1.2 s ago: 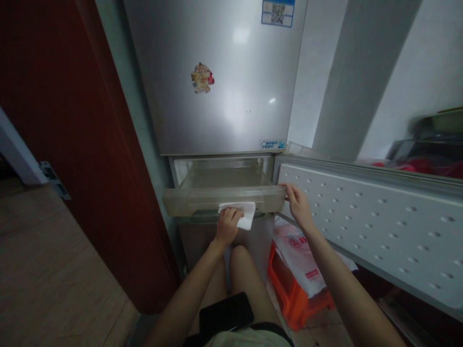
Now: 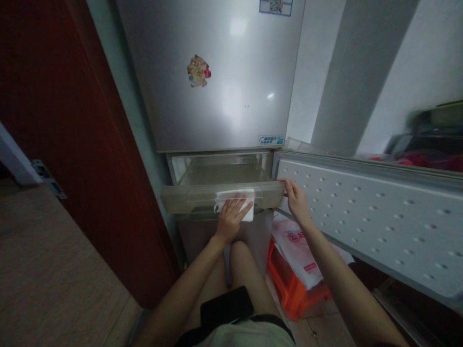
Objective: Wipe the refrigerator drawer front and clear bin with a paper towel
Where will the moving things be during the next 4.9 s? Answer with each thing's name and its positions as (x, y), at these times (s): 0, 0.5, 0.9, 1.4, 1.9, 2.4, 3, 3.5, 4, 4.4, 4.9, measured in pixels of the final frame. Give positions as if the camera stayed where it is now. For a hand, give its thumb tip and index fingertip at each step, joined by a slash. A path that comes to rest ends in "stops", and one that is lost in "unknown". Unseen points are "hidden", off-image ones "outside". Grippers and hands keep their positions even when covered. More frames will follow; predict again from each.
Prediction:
white paper towel: (236, 204) (233, 203) (209, 204) (242, 201) (224, 202) (210, 203) (243, 205) (241, 211) (247, 211) (247, 206) (239, 205)
left hand: (238, 213)/(251, 204) (234, 210)/(247, 201) (208, 212)/(223, 202) (244, 209)/(258, 199) (221, 212)/(235, 201) (209, 216)/(222, 200) (242, 214)/(256, 203) (237, 217)/(252, 206) (247, 217)/(260, 209) (247, 213)/(262, 206) (237, 212)/(251, 202)

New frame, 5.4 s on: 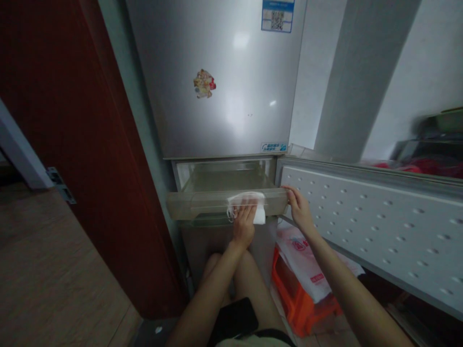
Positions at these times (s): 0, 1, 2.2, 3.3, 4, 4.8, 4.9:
white paper towel: (247, 207) (213, 215) (242, 208) (248, 211) (213, 210) (250, 209) (250, 211)
left hand: (245, 218)/(257, 204) (210, 225)/(220, 209) (242, 219)/(253, 201) (246, 220)/(260, 208) (210, 218)/(222, 207) (249, 217)/(261, 206) (249, 218)/(262, 207)

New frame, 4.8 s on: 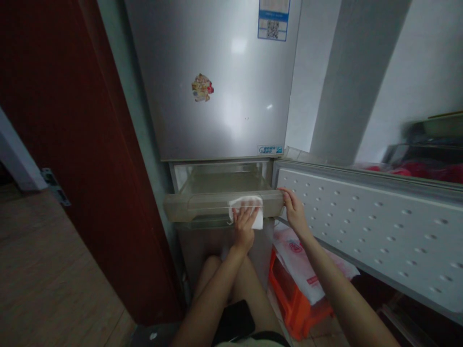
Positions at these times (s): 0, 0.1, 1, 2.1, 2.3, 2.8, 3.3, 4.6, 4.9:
white paper towel: (247, 211) (246, 212) (243, 214) (237, 214) (247, 215) (213, 234) hidden (205, 223) (204, 218)
left hand: (245, 219)/(258, 208) (245, 220)/(258, 208) (240, 222)/(254, 210) (234, 222)/(246, 209) (244, 224)/(258, 211) (210, 250)/(217, 228) unknown
right hand: (284, 194)/(277, 191) (284, 194)/(277, 191) (284, 194)/(277, 191) (284, 194)/(277, 191) (284, 194)/(277, 191) (285, 194)/(277, 189) (277, 212)/(282, 194) (263, 215)/(271, 198) (260, 212)/(267, 194)

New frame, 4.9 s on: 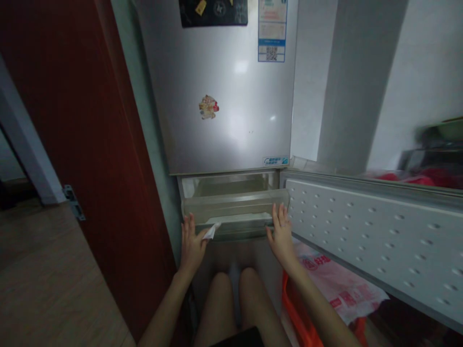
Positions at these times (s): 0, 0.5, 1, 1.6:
white paper towel: (211, 231) (209, 217) (211, 210) (212, 205)
left hand: (204, 236)/(210, 229) (202, 222)/(208, 218) (206, 214)/(209, 213) (210, 206)/(210, 205)
right hand: (269, 225)/(275, 206) (263, 219)/(266, 201) (264, 209)/(262, 189) (260, 201)/(258, 183)

